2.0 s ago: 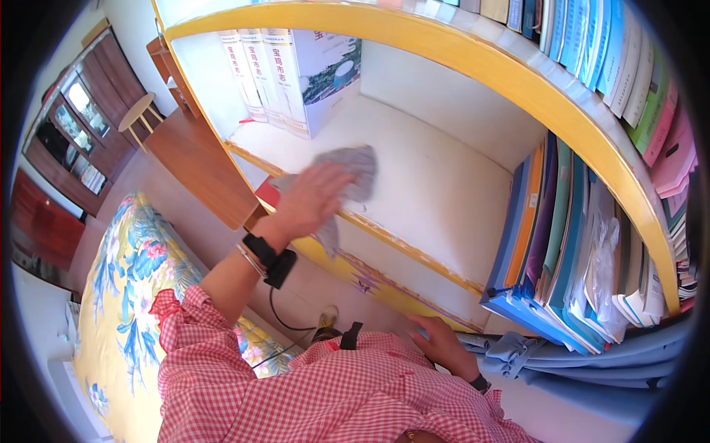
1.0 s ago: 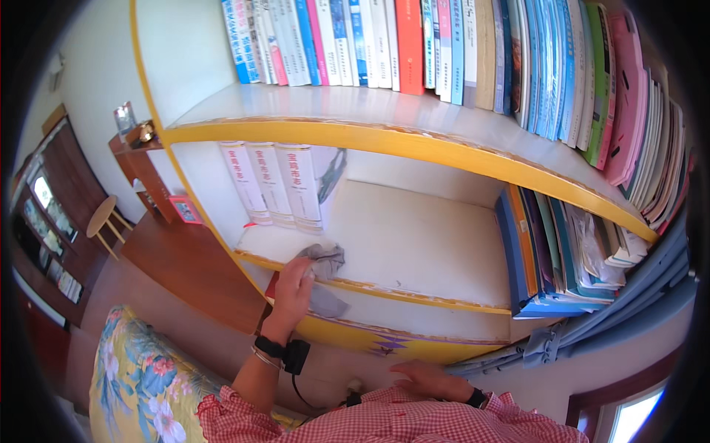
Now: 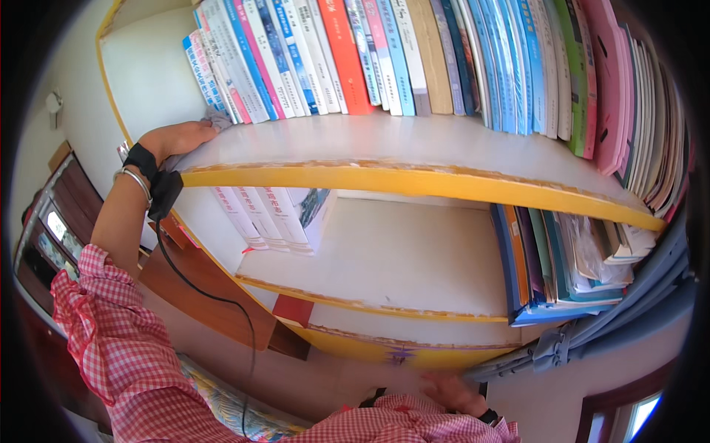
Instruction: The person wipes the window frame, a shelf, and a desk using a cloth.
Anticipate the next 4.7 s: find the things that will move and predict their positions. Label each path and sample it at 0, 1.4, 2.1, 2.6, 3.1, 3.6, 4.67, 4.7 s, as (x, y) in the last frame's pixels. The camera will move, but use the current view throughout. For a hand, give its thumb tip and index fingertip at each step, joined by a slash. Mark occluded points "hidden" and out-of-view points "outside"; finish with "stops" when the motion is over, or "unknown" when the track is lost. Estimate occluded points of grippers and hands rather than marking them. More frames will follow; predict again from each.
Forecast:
gray cleaning cloth: (211, 125) (564, 158) (500, 193) (464, 341) (420, 353) (429, 361) (372, 354) (363, 347)
left hand: (218, 132)/(217, 128) (565, 194)/(545, 166) (535, 159)/(517, 107) (444, 315)/(467, 309) (418, 346)/(420, 334) (412, 344)/(421, 341) (358, 327)/(364, 320) (354, 324)/(360, 315)
right hand: (422, 389)/(423, 377) (443, 397)/(439, 383) (467, 405)/(464, 391) (492, 364)/(484, 344) (432, 361)/(429, 355) (457, 360)/(453, 351) (414, 381)/(411, 375) (411, 383)/(409, 378)

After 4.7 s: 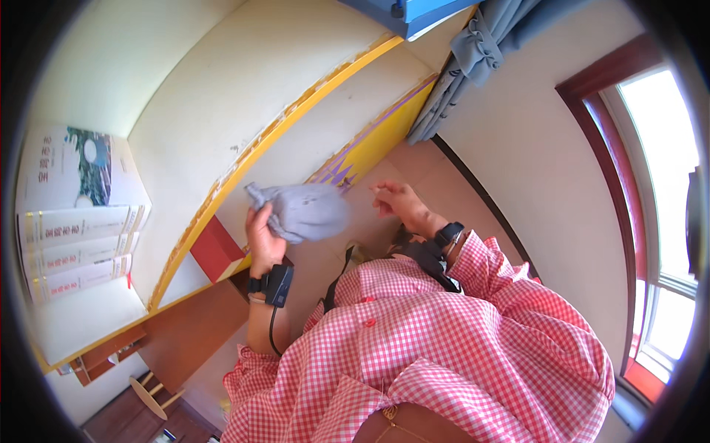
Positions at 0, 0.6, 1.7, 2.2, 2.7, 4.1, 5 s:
gray cleaning cloth: (302, 212) (294, 136) (325, 62) (370, 77) (300, 133) (264, 126) (290, 198)
left hand: (269, 204)/(266, 191) (308, 158)/(304, 145) (340, 73)/(332, 55) (389, 81)/(383, 60) (314, 144)/(296, 124) (279, 113)/(258, 113) (280, 216)/(280, 195)
right hand: (376, 193)/(370, 190) (428, 222)/(422, 219) (429, 237)/(426, 234) (434, 232)/(431, 227) (424, 221)/(421, 217) (423, 255)/(423, 250) (403, 239)/(401, 231)

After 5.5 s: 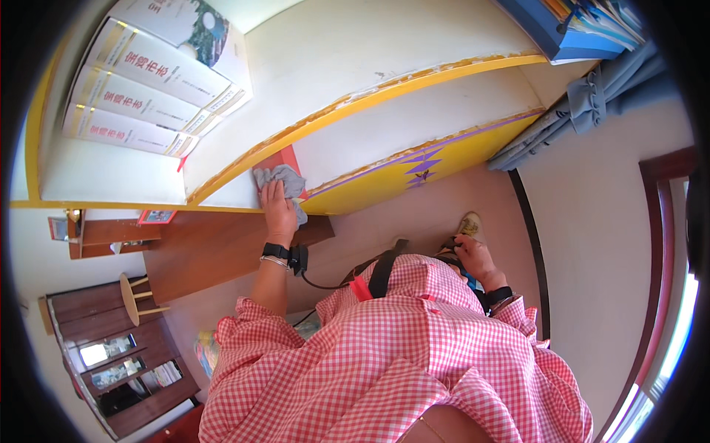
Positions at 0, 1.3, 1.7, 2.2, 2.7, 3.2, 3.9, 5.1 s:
gray cleaning cloth: (283, 186) (298, 177) (289, 141) (295, 146) (331, 178) (349, 213) (371, 255) (259, 319)
left hand: (281, 196)/(279, 178) (299, 182)/(296, 180) (285, 133)/(280, 132) (295, 149)/(289, 150) (327, 165)/(331, 164) (333, 141)/(330, 135) (361, 254)/(357, 250) (249, 330)/(246, 319)
right hand: (458, 249)/(457, 241) (463, 270)/(463, 263) (463, 282)/(464, 275) (454, 279)/(456, 271) (458, 268)/(458, 261) (463, 270)/(463, 261) (452, 202)/(448, 197) (268, 310)/(266, 303)

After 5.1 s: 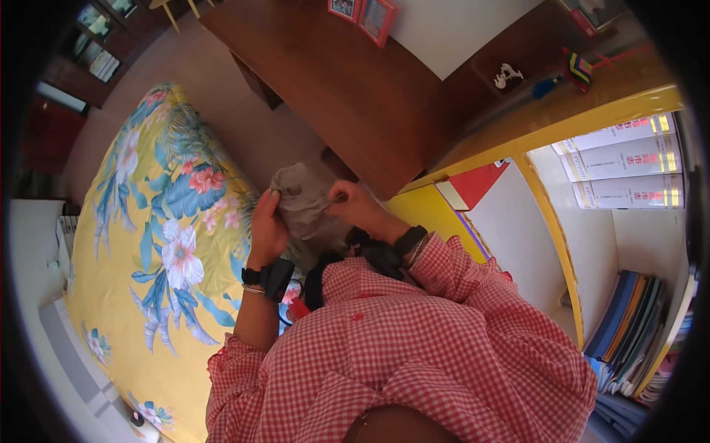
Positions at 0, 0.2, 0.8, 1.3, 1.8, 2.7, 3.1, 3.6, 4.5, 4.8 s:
gray cleaning cloth: (303, 199) (317, 172) (382, 142) (381, 142) (387, 144) (425, 149) (423, 128) (370, 107) (413, 98) (390, 85)
left hand: (277, 190)/(287, 177) (281, 154)/(286, 144) (342, 126)/(344, 119) (341, 116)/(343, 111) (322, 71)/(322, 54) stops
right hand: (326, 211)/(329, 202) (348, 174)/(354, 167) (399, 183)/(405, 170) (381, 158)/(403, 141) (376, 134)/(405, 130) (430, 144)/(454, 152) (421, 119)/(444, 124) (364, 100)/(378, 92) (406, 87)/(428, 86) (383, 72)/(402, 68)

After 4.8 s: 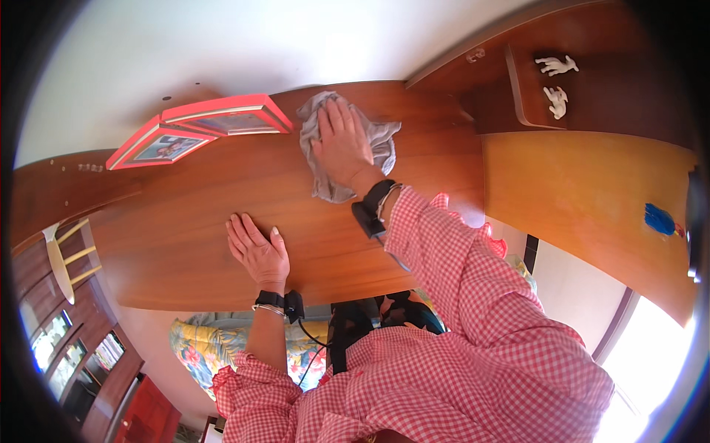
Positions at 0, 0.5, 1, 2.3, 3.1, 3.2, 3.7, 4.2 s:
gray cleaning cloth: (342, 146) (440, 186) (300, 228) (376, 129) (213, 186) (213, 210) (347, 221) (221, 153)
red folding double photo frame: (194, 131) (194, 131) (194, 131) (211, 130) (161, 295) (159, 292) (156, 281) (156, 304)
left hand: (273, 230)/(244, 214) (271, 227)/(242, 212) (261, 233)/(251, 209) (181, 138)/(185, 124) (136, 313)/(134, 305) (134, 311)/(133, 302) (130, 299)/(130, 288) (135, 323)/(133, 315)
right hand: (316, 141)/(325, 108) (429, 185)/(439, 159) (277, 229)/(292, 200) (357, 109)/(393, 92) (193, 190)/(196, 160) (196, 218)/(193, 191) (332, 206)/(351, 182) (202, 143)/(207, 121)

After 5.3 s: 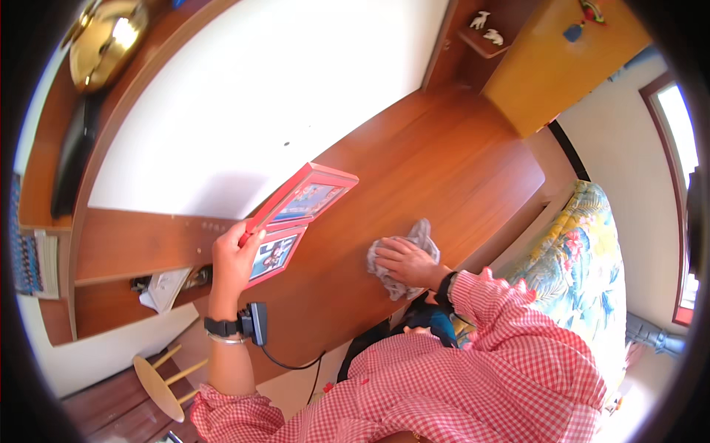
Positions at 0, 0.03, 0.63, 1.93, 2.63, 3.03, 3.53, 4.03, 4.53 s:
gray cleaning cloth: (404, 260) (413, 256) (447, 247) (450, 244) (437, 249) (332, 256) (356, 302) (473, 189) (457, 64)
red folding double photo frame: (287, 224) (289, 215) (300, 183) (306, 159) stops
left hand: (262, 234)/(258, 228) (263, 223)/(260, 218) (278, 178)/(275, 181) (289, 158)/(279, 139) (283, 313)/(277, 305) (299, 350)/(283, 343) (291, 345)/(283, 340) (289, 330)/(284, 332) (309, 325)/(306, 329)
right hand: (391, 273)/(378, 260) (401, 269)/(390, 255) (433, 254)/(428, 232) (436, 251)/(432, 229) (418, 255)/(423, 227) (312, 268)/(306, 238) (350, 318)/(333, 315) (474, 182)/(472, 166) (463, 63)/(456, 45)

